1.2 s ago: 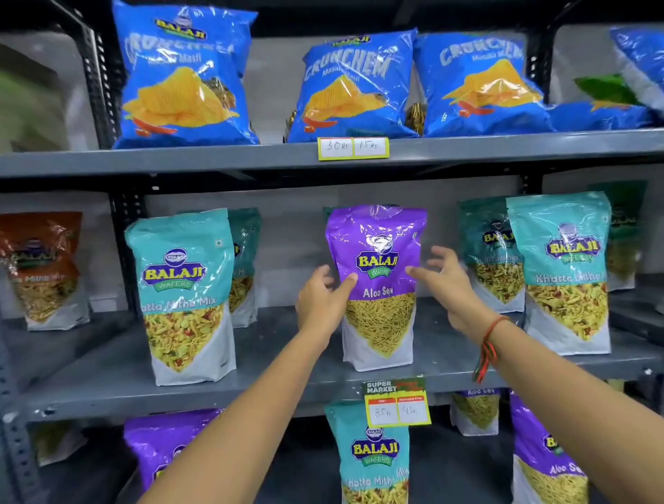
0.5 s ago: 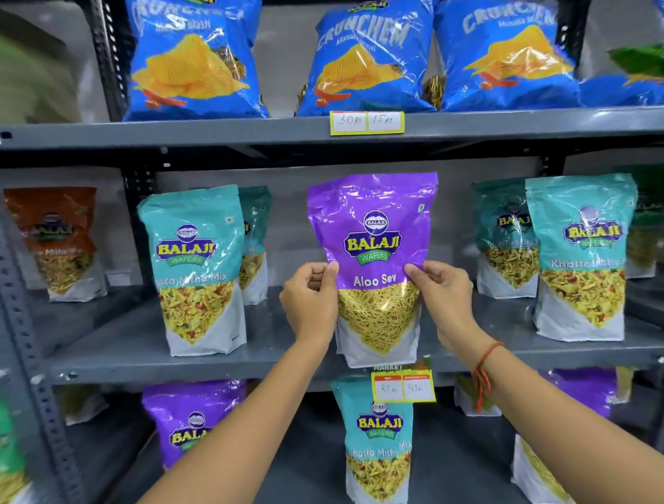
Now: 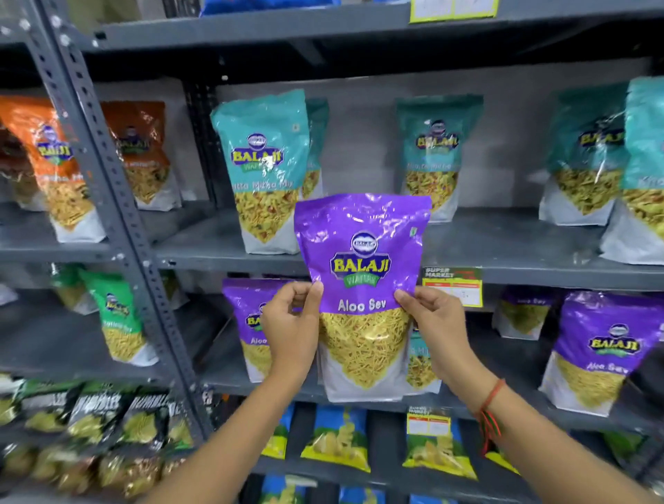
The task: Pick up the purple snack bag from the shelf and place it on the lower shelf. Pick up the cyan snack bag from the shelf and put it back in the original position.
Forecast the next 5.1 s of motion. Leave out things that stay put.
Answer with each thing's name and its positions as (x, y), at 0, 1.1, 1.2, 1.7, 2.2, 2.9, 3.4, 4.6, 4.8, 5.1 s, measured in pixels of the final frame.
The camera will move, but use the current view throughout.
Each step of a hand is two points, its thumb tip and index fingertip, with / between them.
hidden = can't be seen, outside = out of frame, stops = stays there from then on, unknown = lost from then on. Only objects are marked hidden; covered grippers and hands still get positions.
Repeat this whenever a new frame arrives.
purple Aloo Sev snack bag: (363, 297) (328, 341) stops
cyan Khatta Mitha Mix snack bag: (420, 358) (420, 358) (420, 358) (420, 358) (417, 356) (446, 283) (431, 190) (435, 192) (442, 189) (444, 186)
left hand: (316, 285)/(319, 292) (309, 341)/(305, 340) (325, 340)/(323, 340) (392, 340)/(384, 338) (393, 348)/(394, 356) (400, 273)/(398, 283) (396, 167)/(396, 179) (429, 258)/(410, 226) (436, 254)/(416, 221) (439, 251)/(409, 211)
right hand: (396, 296)/(392, 301) (363, 346)/(364, 341) (377, 349)/(377, 346) (446, 343)/(453, 336) (449, 348)/(451, 355) (497, 273)/(506, 286) (477, 170)/(481, 185) (444, 254)/(449, 208) (449, 252)/(454, 207) (453, 249)/(470, 200)

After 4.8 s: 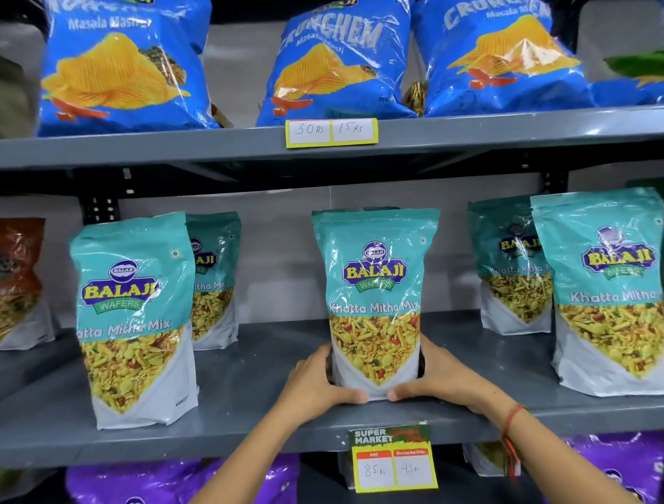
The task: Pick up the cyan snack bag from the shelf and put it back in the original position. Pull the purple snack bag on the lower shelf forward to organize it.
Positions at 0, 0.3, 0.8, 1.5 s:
purple Aloo Sev snack bag: (259, 486) (259, 486) (259, 486) outside
cyan Khatta Mitha Mix snack bag: (376, 303) (377, 300) (384, 291) (384, 291)
left hand: (371, 404)/(347, 350) (373, 402)/(335, 339) (248, 445)/(222, 405) outside
right hand: (387, 401)/(388, 332) (391, 398)/(406, 321) (329, 429)/(355, 385) outside

